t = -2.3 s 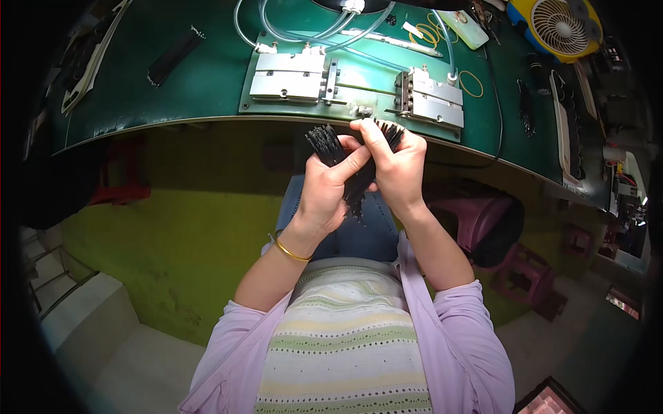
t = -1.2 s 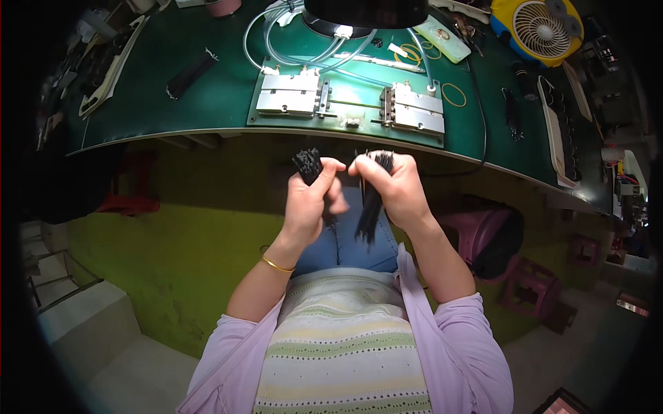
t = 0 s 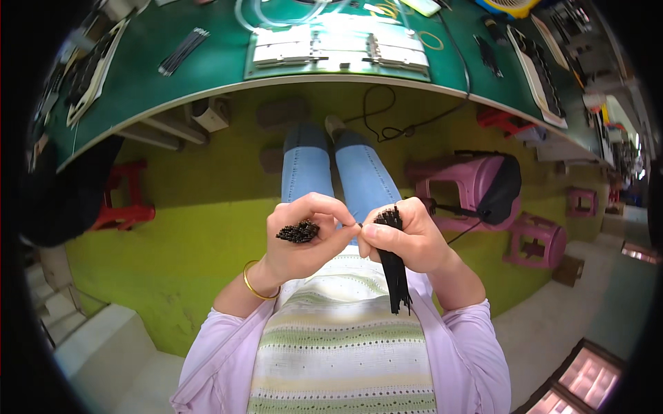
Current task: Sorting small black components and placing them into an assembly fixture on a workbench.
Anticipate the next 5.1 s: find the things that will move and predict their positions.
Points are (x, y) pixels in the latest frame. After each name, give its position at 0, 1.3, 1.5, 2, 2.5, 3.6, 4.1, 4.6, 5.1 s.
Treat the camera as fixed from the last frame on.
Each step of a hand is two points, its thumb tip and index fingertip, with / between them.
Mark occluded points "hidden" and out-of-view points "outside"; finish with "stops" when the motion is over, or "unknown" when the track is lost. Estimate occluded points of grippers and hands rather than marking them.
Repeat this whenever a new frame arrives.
bundle of thin black rods: (298, 232) (328, 252) (328, 275) (345, 235) (262, 121) (213, 95) (202, 69) (182, 112) (353, 201)
bundle of thin black rods: (393, 259) (424, 251) (424, 284) (478, 93) hidden (488, 54) (488, 54) (488, 54) (475, 58)
small bundle of thin black rods: (183, 52) (183, 52) (183, 52) (183, 52) (183, 52) (213, 86) hidden hidden hidden
left hand: (348, 229)/(341, 222) (374, 239)/(366, 236) (376, 262)/(371, 258) (371, 232)/(369, 229) (284, 115)/(286, 131) (181, 107)/(176, 101) (227, 76)/(230, 60) (203, 96)/(207, 99) (376, 203)/(377, 204)
right hand: (364, 229)/(361, 252) (390, 237)/(395, 256) (394, 268)/(395, 283) (463, 58)/(460, 75) (475, 45)/(491, 44) (228, 78)/(186, 72) (187, 66)/(150, 54) (384, 42)/(385, 33) (466, 58)/(480, 53)

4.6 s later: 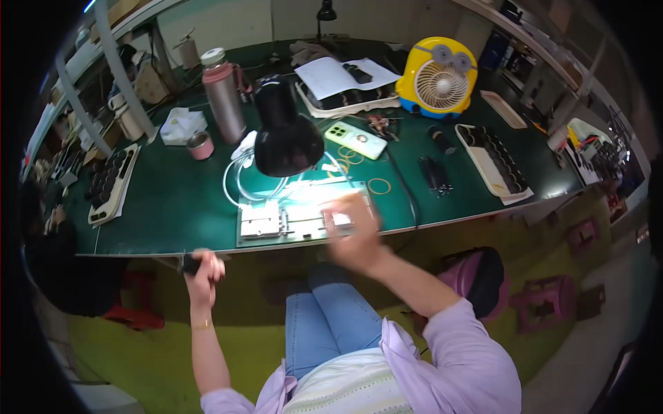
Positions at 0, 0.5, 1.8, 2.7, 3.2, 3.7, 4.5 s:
bundle of thin black rods: (193, 266) (330, 335) (330, 334) (301, 266) stops
left hand: (207, 256)/(210, 258) (349, 335)/(351, 335) (343, 336)/(347, 334) (319, 264)/(318, 257) stops
right hand: (327, 218)/(325, 213) (421, 180)/(434, 169) (321, 320)/(325, 310) (312, 240)/(309, 248) stops

